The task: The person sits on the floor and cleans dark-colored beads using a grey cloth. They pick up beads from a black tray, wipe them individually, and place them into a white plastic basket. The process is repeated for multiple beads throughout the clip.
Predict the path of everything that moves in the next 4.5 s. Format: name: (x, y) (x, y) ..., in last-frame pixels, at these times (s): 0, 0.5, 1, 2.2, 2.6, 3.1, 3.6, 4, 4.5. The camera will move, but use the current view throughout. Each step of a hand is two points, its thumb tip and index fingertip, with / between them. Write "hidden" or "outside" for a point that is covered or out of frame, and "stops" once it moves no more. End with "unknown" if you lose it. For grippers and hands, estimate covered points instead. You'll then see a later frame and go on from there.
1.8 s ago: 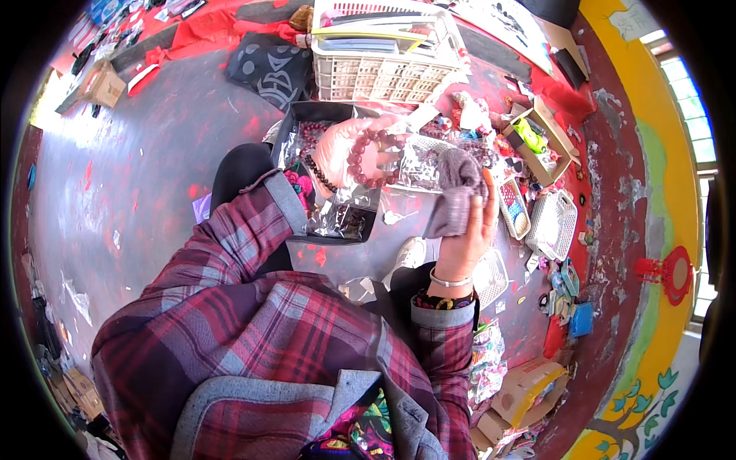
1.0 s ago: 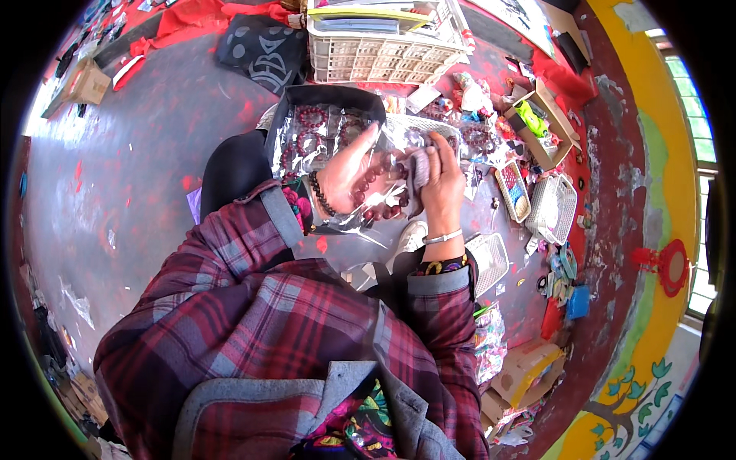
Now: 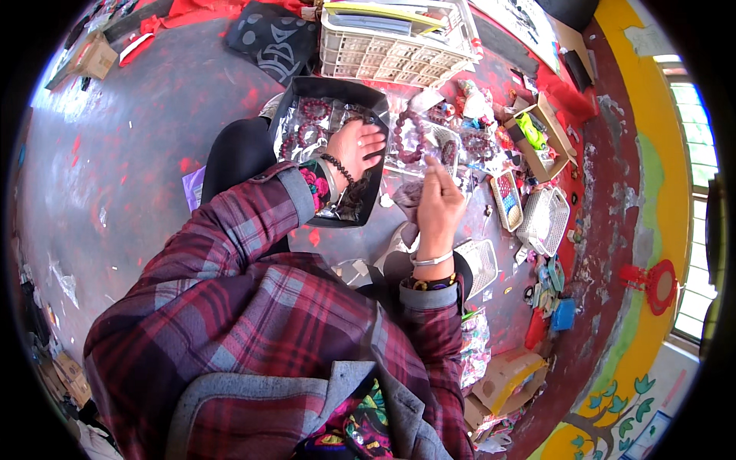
grey-purple cloth: (409, 201) (397, 207) (395, 196) (460, 201) (444, 199) (452, 209) (440, 231) (473, 237) (476, 245)
dark red bead bracelet in clear bag: (411, 137) (393, 125) (400, 154) (318, 137) stops
left hand: (360, 123)/(376, 131) (373, 92)/(406, 97) (388, 118)/(415, 133) (312, 122)/(314, 120) (316, 127)/(319, 125) (324, 116)/(321, 125) (409, 168)/(410, 160) (419, 180)/(429, 162) (418, 163)/(421, 159)
right hand: (427, 172)/(427, 161) (416, 173)/(403, 174) (407, 184)/(421, 153) (483, 199)/(475, 185) (470, 185)/(454, 169) (467, 191)/(442, 185) (451, 207)/(432, 200) (477, 221)/(464, 209) (481, 228)/(465, 219)

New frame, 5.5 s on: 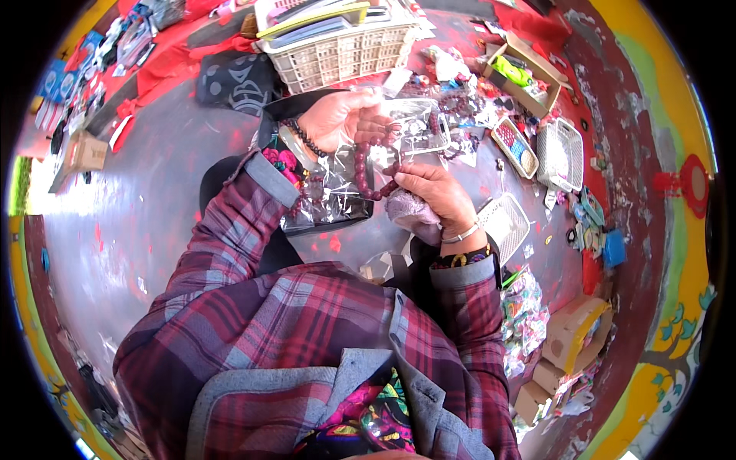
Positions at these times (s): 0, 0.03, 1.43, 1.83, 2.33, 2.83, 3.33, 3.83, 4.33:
grey-purple cloth: (412, 214) (406, 214) (361, 161) (411, 165) (415, 179) (349, 201) (406, 169) (335, 162) (397, 136)
dark red bead bracelet in clear bag: (377, 169) (371, 169) (358, 182) (346, 149) (373, 152) (346, 149) (333, 143) (337, 163) (355, 150)
left hand: (370, 93)/(386, 104) (356, 88)/(383, 102) (341, 126)/(378, 127) (304, 101)/(353, 92) (325, 127)/(359, 135) (348, 152)/(366, 146) (311, 119)/(348, 121) (331, 157)/(343, 133) (330, 120)/(367, 122)
right hand: (399, 179)/(390, 174) (396, 177)/(386, 174) (374, 135)/(377, 110) (429, 142)/(420, 130) (423, 132)/(407, 125) (354, 179)/(343, 163) (418, 139)/(407, 138) (337, 169)/(331, 140) (401, 129)/(408, 113)

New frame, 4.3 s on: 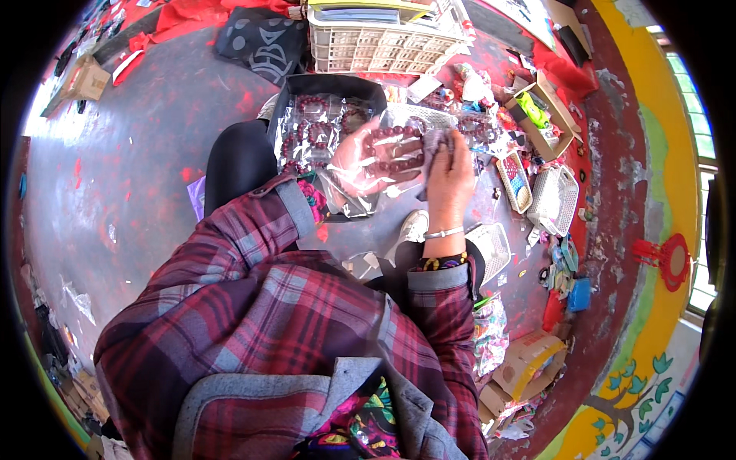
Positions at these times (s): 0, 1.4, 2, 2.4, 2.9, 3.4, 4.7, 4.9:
grey-purple cloth: (435, 152) (420, 162) (407, 161) (404, 164) (386, 214) (448, 215) (418, 211) (410, 210)
dark red bead bracelet in clear bag: (392, 153) (324, 149) (312, 106) (306, 109) stops
dark red bead bracelet in clear bag: (448, 137) (448, 137) (448, 137) (448, 137) (448, 137) (449, 134) (411, 155) (398, 162)
left hand: (375, 115)/(412, 129) (329, 131)/(333, 137) (324, 107)/(300, 84) (320, 149)/(312, 130) (393, 120)/(394, 111) (445, 146)/(457, 137) (372, 127)/(385, 134) (349, 108)/(378, 139)
right hand: (441, 147)/(452, 133) (429, 150)/(430, 137) (416, 152)/(420, 136) (411, 158)/(414, 142) (389, 211)/(390, 190) (451, 221)/(457, 197) (431, 178)/(419, 173) (418, 182)/(408, 184)

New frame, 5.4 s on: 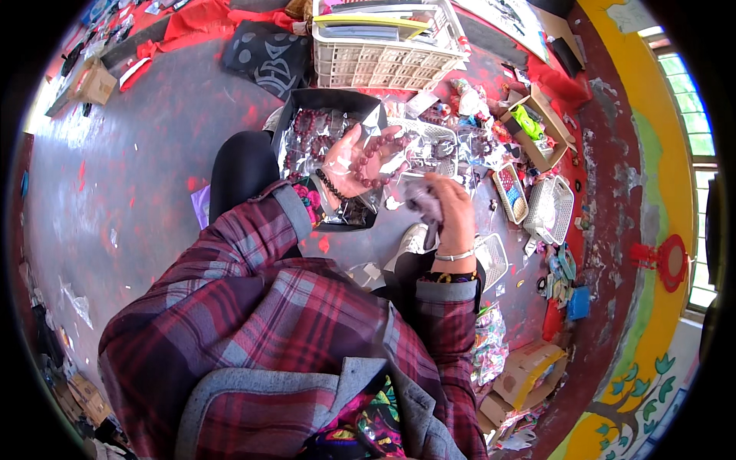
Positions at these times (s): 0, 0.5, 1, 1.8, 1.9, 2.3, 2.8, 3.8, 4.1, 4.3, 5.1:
grey-purple cloth: (423, 204) (362, 186) (433, 164) (397, 209) (405, 206) (407, 203) (377, 163) (447, 189) (424, 173) (417, 177) (421, 181)
dark red bead bracelet in clear bag: (381, 159) (360, 179) (386, 188) (391, 176) (398, 177) (386, 157) (367, 159) (313, 134) (290, 170) (296, 187) (297, 191)
left hand: (361, 123)/(400, 132) (370, 155)/(392, 153) (389, 155)/(420, 163) (391, 157)/(393, 136) (389, 146)/(393, 129) (369, 127)/(408, 135) (358, 143)/(383, 136) (308, 115)/(326, 106) (293, 149)/(296, 140) (300, 170)/(306, 164) (295, 197)/(289, 195)
right hand: (440, 177)/(428, 175) (367, 190)/(362, 164) (437, 159)/(445, 146) (399, 177)/(390, 184) (411, 176)/(401, 180) (421, 170)/(406, 167) (367, 193)/(366, 165) (464, 164)/(465, 154) (439, 152)/(440, 143) (427, 152)/(427, 143) (432, 155)/(429, 147)

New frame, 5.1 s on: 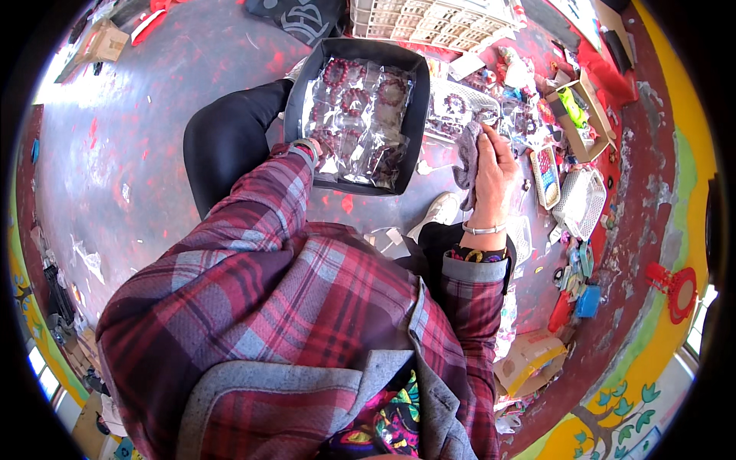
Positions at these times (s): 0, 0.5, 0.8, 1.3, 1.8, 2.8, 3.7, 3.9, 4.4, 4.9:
grey-purple cloth: (468, 161) (460, 157) (472, 167) (472, 170) (555, 218) (550, 234) (491, 192) (492, 195) (475, 197) (405, 163)
dark red bead bracelet in clear bag: (324, 145) (303, 142) (320, 143) (321, 142) (321, 127) hidden hidden hidden hidden hidden
dark red bead bracelet in clear bag: (454, 103) (454, 103) (454, 103) (454, 103) (454, 103) (472, 108) (610, 185) (606, 270) (483, 228) (469, 214)
left hand: (321, 151)/(315, 149) (310, 140)/(302, 140) (327, 166)/(320, 162) (334, 158)/(326, 156) (333, 120)/(329, 122) (422, 104)/(417, 104) (463, 100)/(472, 101) (433, 88)/(459, 125) (431, 105)/(474, 127) (417, 120)/(448, 112)
right hand: (485, 135)/(482, 125) (486, 138)/(484, 128) (488, 143)/(486, 132) (488, 145)/(486, 134) (574, 211)/(571, 191) (570, 242)/(563, 208) (528, 166)/(505, 157) (527, 170)/(506, 159) (500, 169)/(488, 166) (401, 164)/(408, 130)

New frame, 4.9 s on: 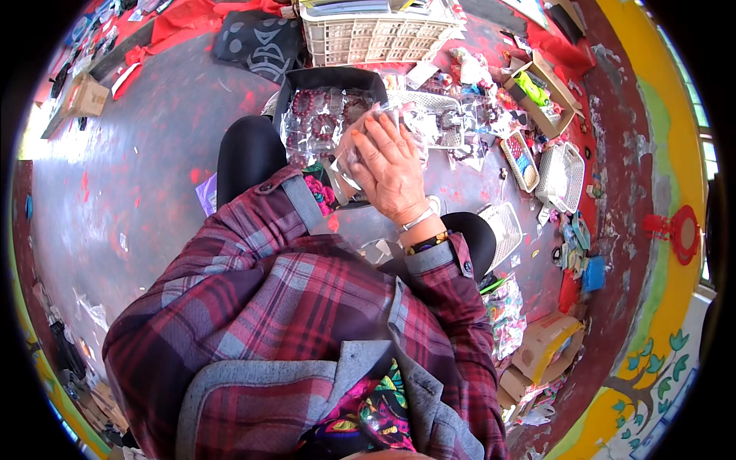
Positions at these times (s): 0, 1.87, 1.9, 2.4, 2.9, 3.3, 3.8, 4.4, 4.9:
grey-purple cloth: (366, 161) hidden hidden (402, 132) (447, 157) (419, 144) (435, 137) (515, 208) (525, 210)
dark red bead bracelet in clear bag: (375, 143) (379, 126) (375, 129) (378, 160) (347, 146) (309, 106) (300, 123) stops
left hand: (370, 123)/(396, 110) (363, 96)/(402, 103) (361, 94)/(402, 100) (385, 117)/(416, 126) (332, 116)/(354, 126) (313, 112)/(301, 99) (314, 135)/(301, 119) (410, 122)/(408, 118) (407, 153)/(403, 149)
right hand: (363, 163)/(362, 131) (371, 176)/(376, 158) (378, 170)/(385, 149) (408, 132)/(418, 112) (461, 134)/(461, 125) (429, 124)/(428, 115) (459, 121)/(445, 110) (537, 200)/(527, 179) (548, 203)/(530, 188)

